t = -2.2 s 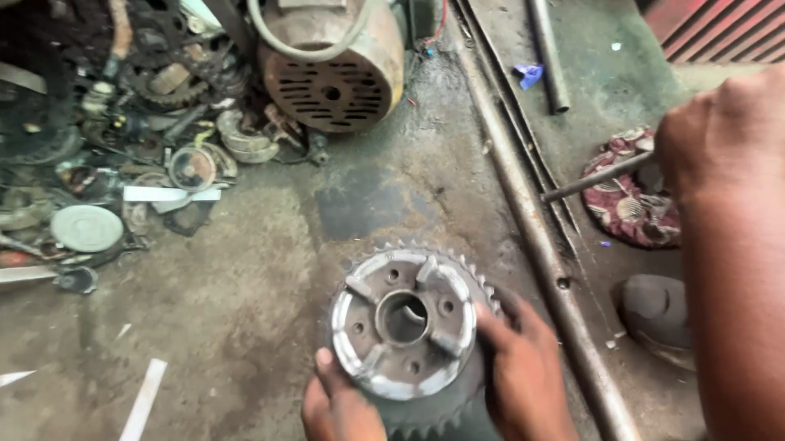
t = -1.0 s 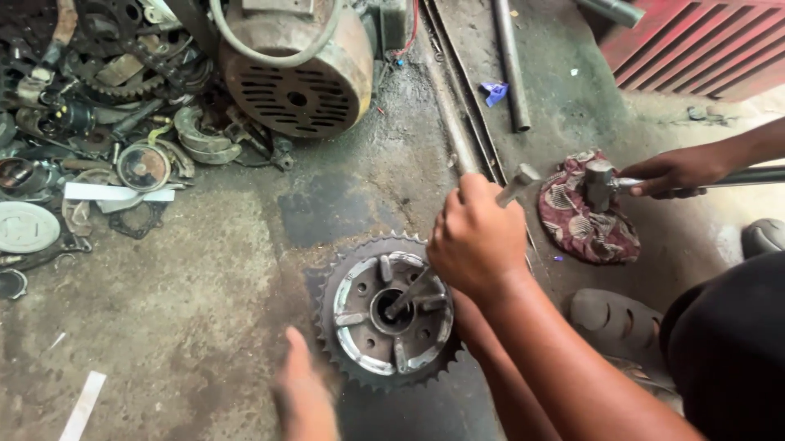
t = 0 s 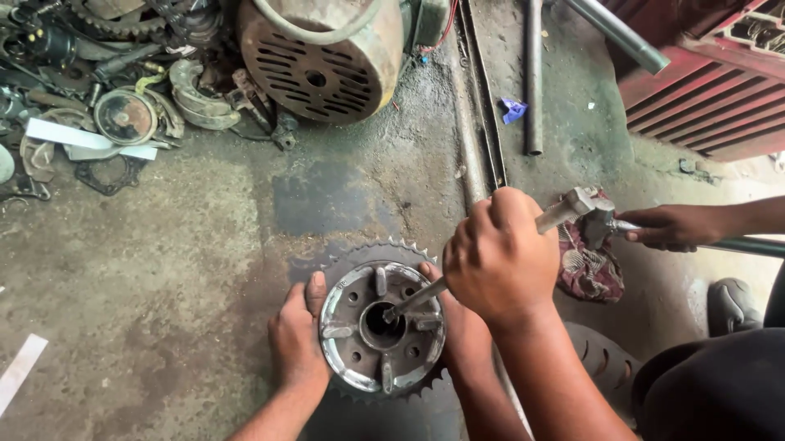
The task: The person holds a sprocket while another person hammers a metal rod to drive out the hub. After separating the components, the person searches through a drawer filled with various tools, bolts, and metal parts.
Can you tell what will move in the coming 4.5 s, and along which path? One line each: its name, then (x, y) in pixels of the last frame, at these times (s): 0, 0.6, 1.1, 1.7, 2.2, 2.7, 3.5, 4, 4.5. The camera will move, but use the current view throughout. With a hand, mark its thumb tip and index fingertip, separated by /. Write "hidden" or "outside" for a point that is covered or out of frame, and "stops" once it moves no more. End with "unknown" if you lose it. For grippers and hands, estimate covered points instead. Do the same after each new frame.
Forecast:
toothed sprocket with metal hub: (383, 325) (381, 322) (380, 319) (380, 312) (385, 312) (385, 315) (384, 316) (375, 310) (362, 327)
left hand: (313, 275)/(327, 306) (312, 274)/(323, 302) (308, 275)/(322, 304) (308, 270)/(322, 298) (314, 270)/(323, 299) (316, 274)/(324, 302) (317, 272)/(322, 298) (311, 264)/(317, 291) (300, 270)/(312, 297)
right hand: (523, 201)/(525, 225) (441, 226)/(444, 250) (460, 216)/(457, 243) (467, 232)/(465, 257) (468, 225)/(470, 248) (463, 231)/(463, 253) (447, 248)/(443, 266) (419, 255)/(417, 273) (443, 264)/(437, 285)

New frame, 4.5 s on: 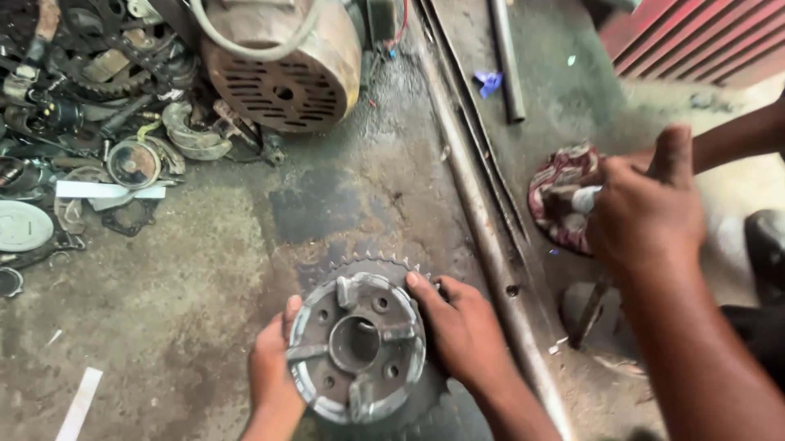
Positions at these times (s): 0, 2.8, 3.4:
toothed sprocket with metal hub: (361, 345) (354, 320) (338, 311)
left hand: (298, 300)/(317, 324) (273, 338)/(296, 339) (296, 348)/(313, 347)
right hand: (420, 275)/(427, 295) (424, 267)/(401, 243) (366, 256)/(362, 234)

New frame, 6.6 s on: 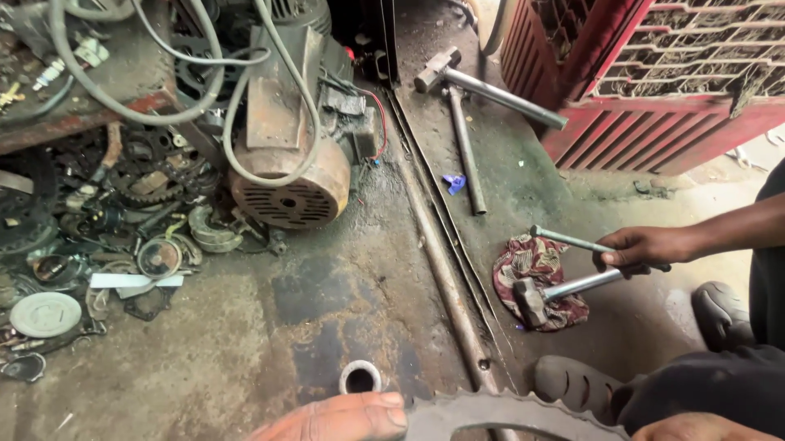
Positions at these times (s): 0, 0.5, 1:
toothed sprocket with metal hub: (503, 420) (476, 430) (475, 428)
right hand: (604, 260)/(612, 274) (641, 348)/(634, 375) (660, 427)/(586, 389)

